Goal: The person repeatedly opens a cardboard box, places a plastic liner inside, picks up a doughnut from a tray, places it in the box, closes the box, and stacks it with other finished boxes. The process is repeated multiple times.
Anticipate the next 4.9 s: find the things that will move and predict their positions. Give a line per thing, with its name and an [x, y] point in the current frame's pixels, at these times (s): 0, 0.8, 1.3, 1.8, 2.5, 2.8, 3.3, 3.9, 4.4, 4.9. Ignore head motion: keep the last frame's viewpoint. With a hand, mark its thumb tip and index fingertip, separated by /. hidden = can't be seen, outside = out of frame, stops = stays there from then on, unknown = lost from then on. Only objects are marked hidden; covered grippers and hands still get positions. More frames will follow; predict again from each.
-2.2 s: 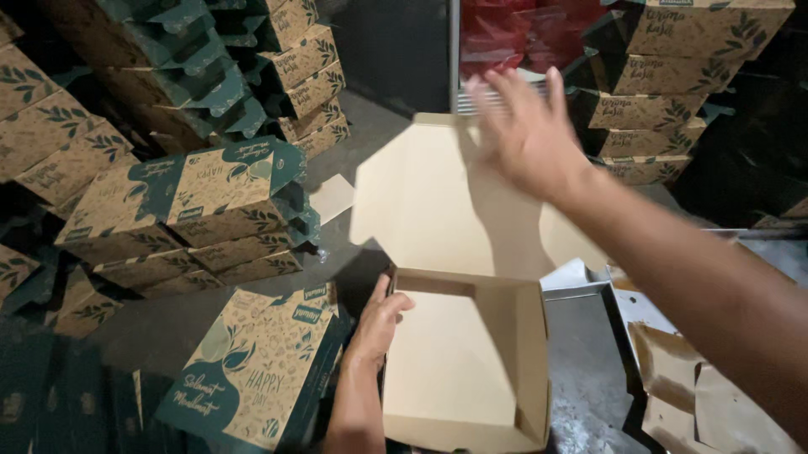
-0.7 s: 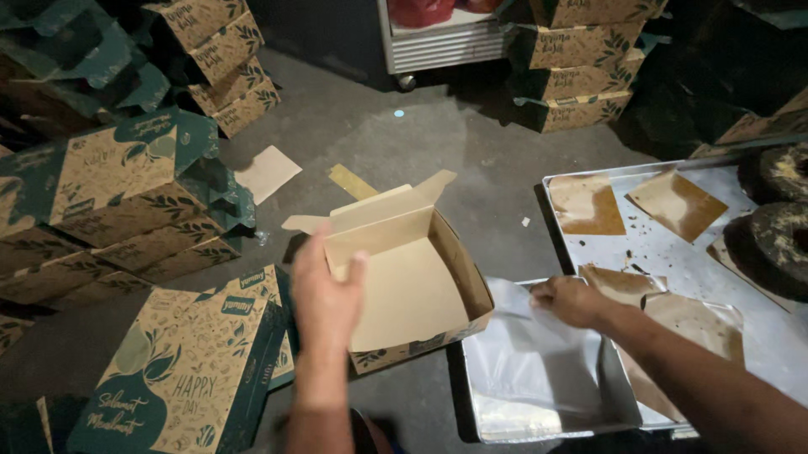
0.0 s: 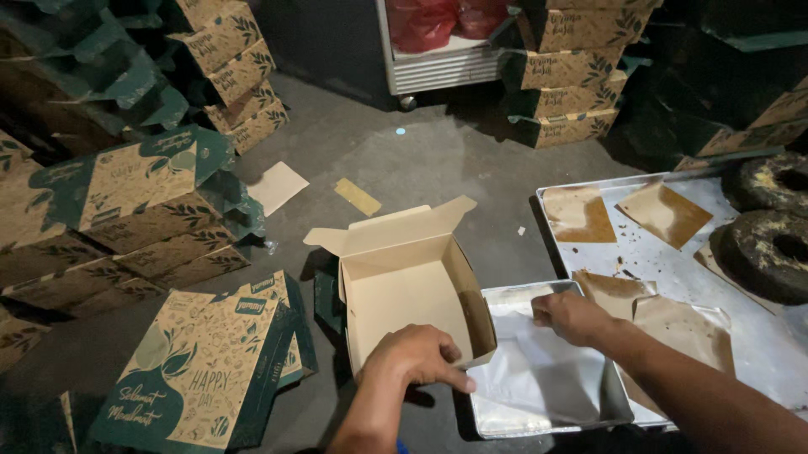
large green and tan cardboard box: [410, 296] [403, 293] [403, 293] [403, 293] [416, 298] [405, 290] [401, 273] stops
translucent plastic liner: [537, 353] [533, 338] [552, 300] [529, 277] [420, 304] [409, 313] [410, 308] [405, 302] stops
chocolate doughnut with yellow topping: [773, 256] [773, 256] [773, 256] [773, 256] [773, 256] [773, 256] [773, 256] [773, 256] [705, 270] [743, 260]
brown baking paper square: [730, 277] [730, 277] [730, 277] [730, 277] hidden hidden hidden hidden hidden [598, 271]
left hand: [461, 395]/[451, 364] [486, 320]/[463, 281] [523, 258]/[505, 249] [501, 239]/[484, 245] [393, 275]/[387, 263] [390, 268]/[397, 252] [386, 359]/[390, 296] [505, 242]/[495, 235] [641, 269]/[615, 270] [649, 292]/[635, 292]
right hand: [539, 317]/[546, 317] [557, 291]/[551, 292] [571, 263]/[554, 237] [561, 252]/[555, 256] [481, 275]/[464, 258] [427, 353]/[411, 298] [438, 319]/[410, 288] [643, 229]/[679, 202] [657, 278]/[703, 223] [737, 233]/[721, 233]

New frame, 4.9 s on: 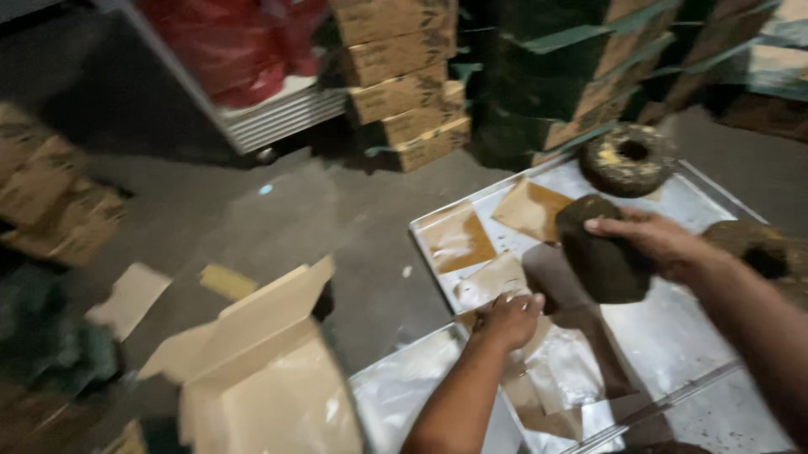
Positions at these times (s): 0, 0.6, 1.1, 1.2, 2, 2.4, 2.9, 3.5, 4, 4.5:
large green and tan cardboard box: [263, 378] [306, 389] [294, 373] [298, 369] [267, 370] [256, 377] [254, 380] [251, 381] [245, 386] [257, 381]
chocolate doughnut with yellow topping: [603, 248] [270, 379] [308, 392] [308, 392] hidden hidden hidden hidden hidden hidden
left hand: [542, 291]/[534, 290] [222, 319]/[167, 327] [127, 337]/[220, 310] [107, 355]/[200, 322] [238, 377]/[200, 353] [218, 385]/[190, 357] [213, 389]/[188, 358] [217, 387]/[188, 357] [280, 386]/[240, 357] [245, 383]/[185, 366]
right hand: [591, 223]/[584, 219] [260, 396]/[253, 327] [326, 306]/[339, 287] [380, 244]/[378, 245] [359, 357]/[335, 307] [345, 366]/[330, 327] [332, 368]/[313, 338] [341, 370]/[319, 337] [344, 381]/[330, 350] [338, 356]/[346, 351]

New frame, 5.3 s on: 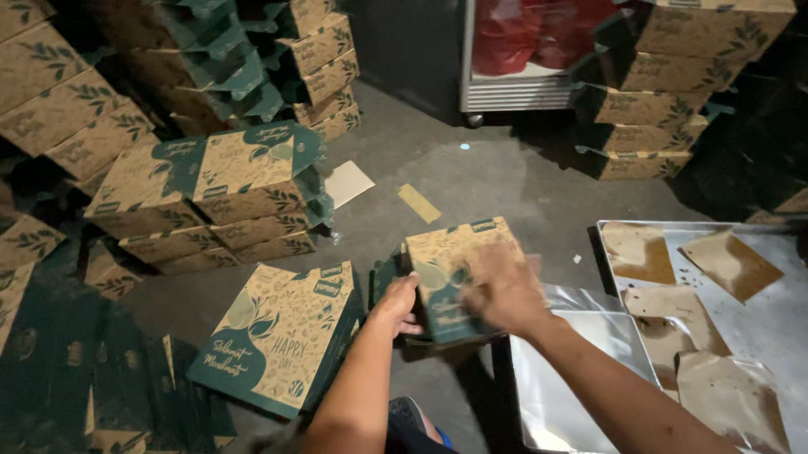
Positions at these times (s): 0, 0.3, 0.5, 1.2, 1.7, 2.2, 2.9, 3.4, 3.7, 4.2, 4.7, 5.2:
large green and tan cardboard box: [470, 280] [484, 276] [482, 275] [486, 271] [488, 267] [490, 266] [490, 268] [489, 268] [489, 268] [480, 270] [431, 253] [264, 323]
left hand: [417, 273]/[414, 278] [431, 306]/[431, 282] [444, 295]/[434, 277] [445, 284]/[447, 291] [442, 283]/[439, 283] [436, 273]/[420, 273] [438, 274]/[423, 272] [437, 278]/[425, 278] [436, 280]/[431, 282] [429, 262]/[427, 280] [385, 254]/[391, 253] [213, 308]/[193, 279]
right hand: [460, 293]/[476, 247] [456, 337]/[427, 302] [472, 306]/[440, 293] [477, 295]/[452, 288] [465, 305]/[469, 293] [461, 296]/[463, 283] [463, 322]/[449, 293] [473, 317]/[450, 297] [475, 331]/[460, 300] [519, 250]/[532, 253] [484, 263]/[486, 259] [306, 348]/[331, 304]

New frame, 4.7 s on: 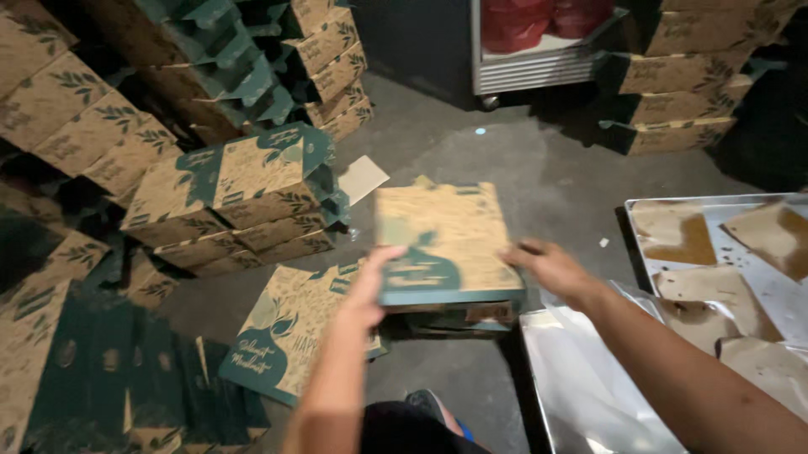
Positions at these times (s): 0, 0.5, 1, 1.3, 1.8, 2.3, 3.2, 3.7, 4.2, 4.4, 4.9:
large green and tan cardboard box: [444, 246] [285, 323] [277, 324] stops
small green and tan cardboard box: [448, 322] [448, 322] [464, 278] [466, 285] [469, 299] [466, 300] [471, 295] [461, 254] stops
translucent plastic liner: hidden [607, 370] [607, 370] [607, 370] [607, 370] [593, 369] [471, 301] [472, 308] [461, 309] [454, 317] [459, 306]
left hand: [399, 249]/[407, 247] [240, 309]/[221, 282] [416, 236]/[391, 222] [419, 278]/[406, 256] [415, 251]/[424, 229] [428, 303]/[427, 282] [424, 286]/[420, 282] [415, 279]/[416, 255] [449, 360]/[450, 295] [446, 335]/[448, 295] [664, 309]/[673, 280]
right hand: [502, 252]/[505, 247] [327, 346]/[350, 301] [504, 251]/[497, 237] [558, 153]/[552, 157] [504, 251]/[490, 215] [589, 358]/[591, 342] [443, 345]/[436, 329] [462, 358]/[460, 302] [472, 357]/[467, 313] [495, 316]/[483, 280] outside

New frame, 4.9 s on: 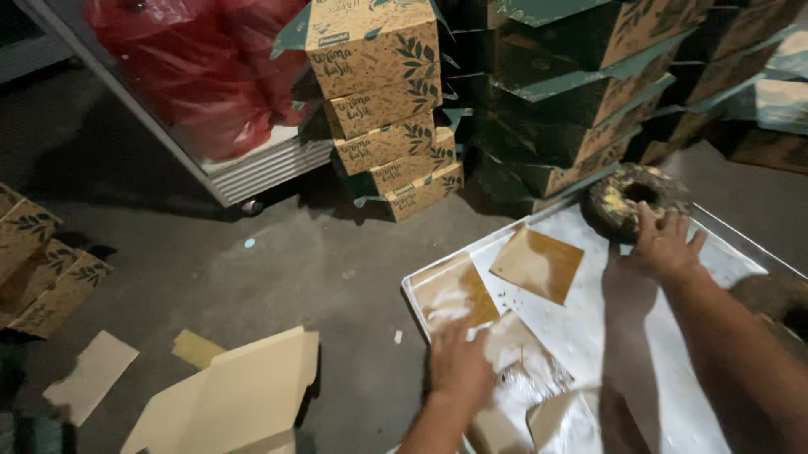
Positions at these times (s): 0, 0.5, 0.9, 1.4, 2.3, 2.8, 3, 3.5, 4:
small green and tan cardboard box: [227, 410] [227, 410] [227, 410] [227, 410] outside outside outside [287, 446] [291, 452]
chocolate doughnut with yellow topping: [635, 202] [625, 225] [544, 335] [585, 342] [287, 432] outside outside outside hidden
brown baking paper square: hidden hidden hidden [573, 404] [517, 423] [474, 438] stops
left hand: [485, 365]/[482, 331] [492, 366]/[493, 354] [506, 320]/[505, 320] [542, 334]/[534, 338] outside outside outside [233, 435]/[241, 433] outside
right hand: [601, 254]/[638, 185] [581, 247]/[592, 187] [527, 338]/[530, 278] [570, 348]/[571, 288] outside/[227, 399] outside [293, 382]/[303, 361] [274, 341]/[300, 357] [341, 324]/[348, 312]

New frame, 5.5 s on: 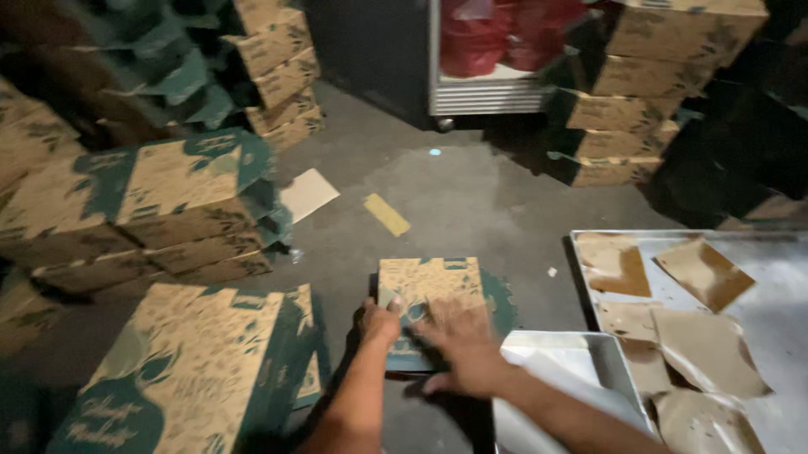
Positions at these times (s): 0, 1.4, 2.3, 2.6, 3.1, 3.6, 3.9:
small green and tan cardboard box: [436, 313] [457, 260] [454, 261] [450, 268] [425, 289] [402, 295] [401, 295]
left hand: [399, 293]/[369, 295] [391, 274]/[405, 285] [415, 286]/[408, 288] [409, 292]/[398, 292] [392, 276]/[365, 282] [372, 277]/[361, 276] [371, 276]/[363, 277]
right hand: [434, 385]/[417, 324] [443, 295]/[428, 278] [449, 325]/[438, 307] [432, 341]/[414, 319] [483, 279]/[474, 255] [458, 321]/[452, 292] [460, 315]/[451, 290]

